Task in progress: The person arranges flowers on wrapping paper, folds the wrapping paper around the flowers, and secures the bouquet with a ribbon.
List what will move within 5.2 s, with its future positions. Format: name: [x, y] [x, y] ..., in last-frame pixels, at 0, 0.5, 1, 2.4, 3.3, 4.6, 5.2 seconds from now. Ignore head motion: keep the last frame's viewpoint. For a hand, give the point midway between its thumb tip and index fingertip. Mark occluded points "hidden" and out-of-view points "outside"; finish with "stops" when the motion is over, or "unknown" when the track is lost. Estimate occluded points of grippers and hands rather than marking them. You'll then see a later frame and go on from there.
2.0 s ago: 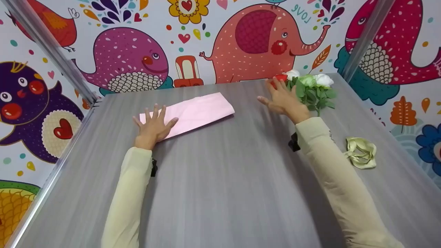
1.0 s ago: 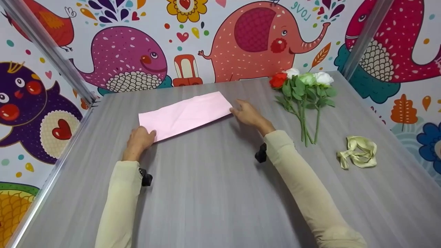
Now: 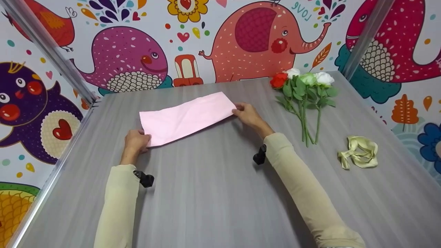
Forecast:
pink wrapping paper: [188, 119] [199, 115] [214, 107] [235, 136] [235, 142] stops
left hand: [147, 139] [157, 131] [178, 126] [215, 169] [200, 160] [197, 163] [196, 163]
right hand: [233, 110] [247, 106] [261, 95] [263, 141] [262, 151] [298, 119] [306, 125]

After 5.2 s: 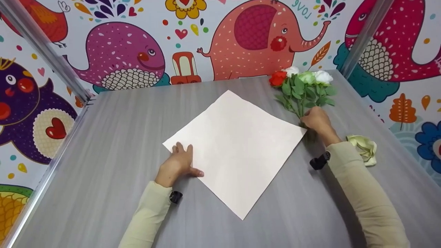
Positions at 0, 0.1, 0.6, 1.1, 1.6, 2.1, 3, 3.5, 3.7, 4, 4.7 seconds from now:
pale green rose: [305, 101] [305, 101] [307, 101] [306, 96] [291, 88] [264, 91] [229, 100] [222, 106] [218, 108] [217, 111] [215, 112]
right hand: [306, 124] [306, 124] [308, 119] [306, 112] [290, 107] [265, 110] [231, 117] [223, 122] [220, 125] [218, 129] [217, 131]

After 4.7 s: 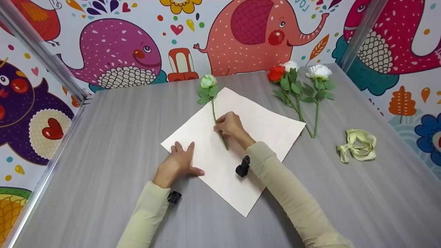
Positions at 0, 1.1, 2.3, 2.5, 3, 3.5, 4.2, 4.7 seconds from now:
white rose: [296, 95] [296, 95] [296, 95] [296, 95] [296, 95] [296, 95] [303, 95] [290, 88]
right hand: [215, 128] [230, 114] [291, 102] [294, 103] [298, 107] [298, 112] [304, 104] [291, 102]

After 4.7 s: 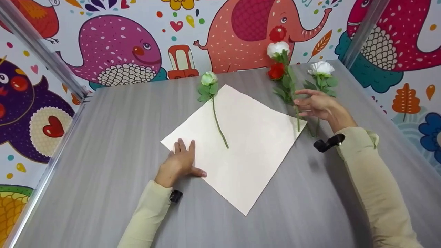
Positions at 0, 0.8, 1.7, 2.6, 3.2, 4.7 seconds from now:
white rose: [291, 85] [258, 84] [229, 95] [224, 100] stops
right hand: [292, 100] [260, 101] [231, 112] [226, 113] [224, 116] [253, 95]

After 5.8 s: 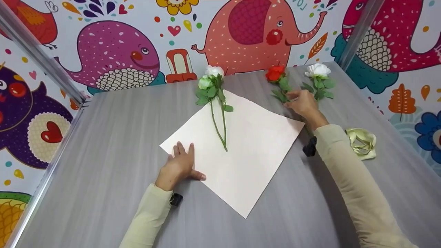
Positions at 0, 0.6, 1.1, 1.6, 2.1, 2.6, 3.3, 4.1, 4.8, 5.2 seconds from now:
red rose: [286, 96] [286, 96] [288, 98] [292, 96] [292, 92] [279, 89] [258, 88] [239, 95] [230, 100] [228, 102]
right hand: [285, 103] [294, 112] [296, 115] [300, 112] [299, 107] [285, 105] [261, 104] [240, 110] [231, 114] [229, 117]

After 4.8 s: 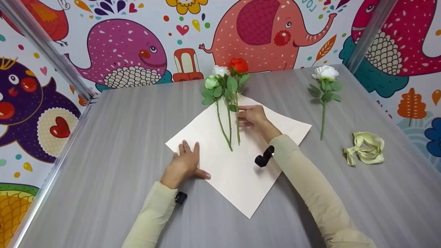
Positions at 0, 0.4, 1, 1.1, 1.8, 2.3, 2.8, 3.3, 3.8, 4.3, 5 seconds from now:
right hand: [237, 114] [235, 117] [233, 118] [233, 118] [233, 118] [251, 111] [272, 106] [297, 107] [319, 109] [324, 114] [324, 118]

